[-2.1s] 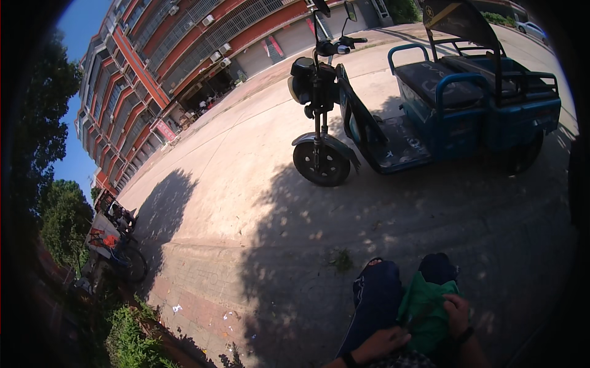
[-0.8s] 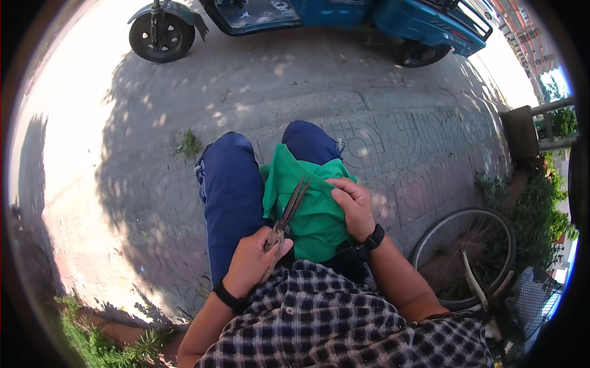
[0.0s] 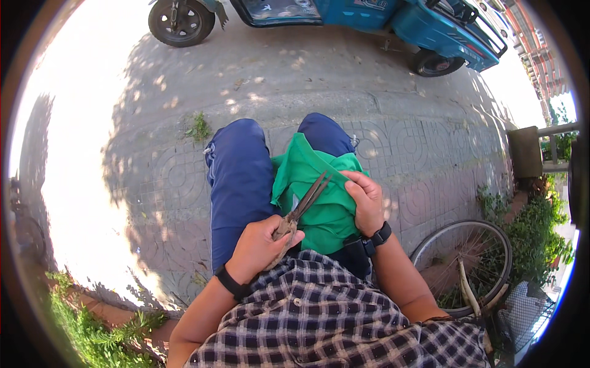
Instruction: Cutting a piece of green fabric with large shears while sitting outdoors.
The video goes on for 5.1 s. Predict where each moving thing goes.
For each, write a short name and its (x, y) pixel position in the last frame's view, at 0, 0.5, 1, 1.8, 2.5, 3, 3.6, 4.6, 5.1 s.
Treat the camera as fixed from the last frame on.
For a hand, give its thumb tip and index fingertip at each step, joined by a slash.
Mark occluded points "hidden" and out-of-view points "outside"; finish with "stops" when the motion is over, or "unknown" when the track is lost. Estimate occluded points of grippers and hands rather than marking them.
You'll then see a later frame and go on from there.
large metal shears: (294, 216) (294, 213) (290, 209) (296, 214) (291, 207) (302, 206) hidden hidden hidden
green fabric: (318, 193) (319, 192) (320, 192) (319, 193) (318, 191) (330, 192) (300, 176) hidden hidden
left hand: (302, 233)/(284, 236) (303, 231)/(283, 236) (299, 225)/(281, 232) (302, 229)/(283, 233) (299, 222)/(282, 226) (308, 218)/(294, 220) (305, 220)/(294, 228) (285, 221)/(279, 215) (290, 212)/(281, 207)
right hand: (348, 184)/(339, 176) (349, 184)/(340, 176) (350, 184)/(341, 177) (350, 185)/(341, 176) (348, 183)/(340, 175) (371, 194)/(372, 186) (336, 181)/(343, 173) (323, 163)/(327, 159) (331, 156)/(327, 152)

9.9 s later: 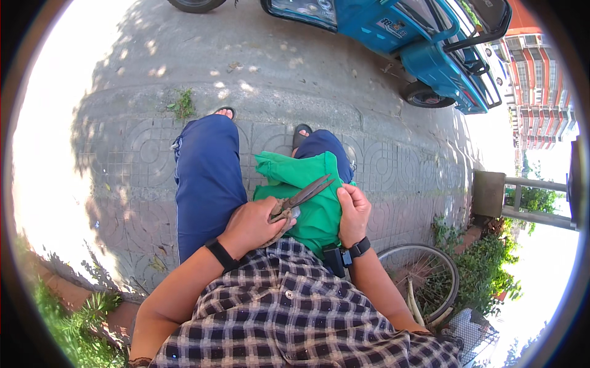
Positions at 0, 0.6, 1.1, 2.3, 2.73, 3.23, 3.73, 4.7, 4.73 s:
left hand: (290, 221)/(274, 214) (287, 217)/(275, 209) (285, 218)/(273, 211) (284, 216)/(273, 210) (283, 214)/(273, 207) (282, 214)/(272, 207) (284, 215)/(275, 206) (292, 213)/(284, 204) (292, 213)/(284, 204)

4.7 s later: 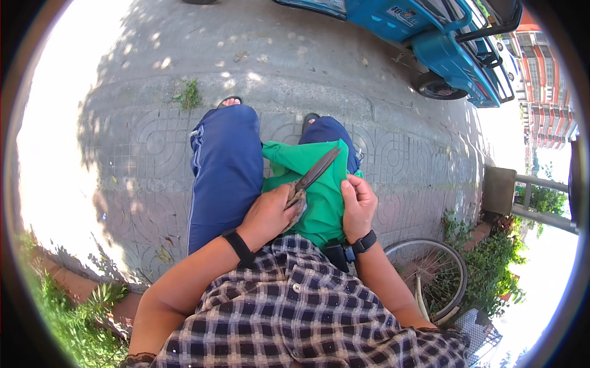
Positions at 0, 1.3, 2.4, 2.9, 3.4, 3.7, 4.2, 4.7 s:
large metal shears: (302, 184) (301, 182) (299, 181) (298, 180) (294, 179) (290, 180) (302, 177) (302, 176)
left hand: (299, 205)/(291, 195) (296, 202)/(290, 193) (292, 203)/(287, 193) (292, 202)/(288, 192) (286, 203)/(281, 189) (283, 208)/(279, 191) (293, 200)/(292, 179) (292, 198)/(292, 181)
right hand: (344, 183)/(342, 178) (332, 185)/(334, 178) (328, 185)/(332, 178) (329, 185)/(333, 177) (340, 181)/(338, 177) stops

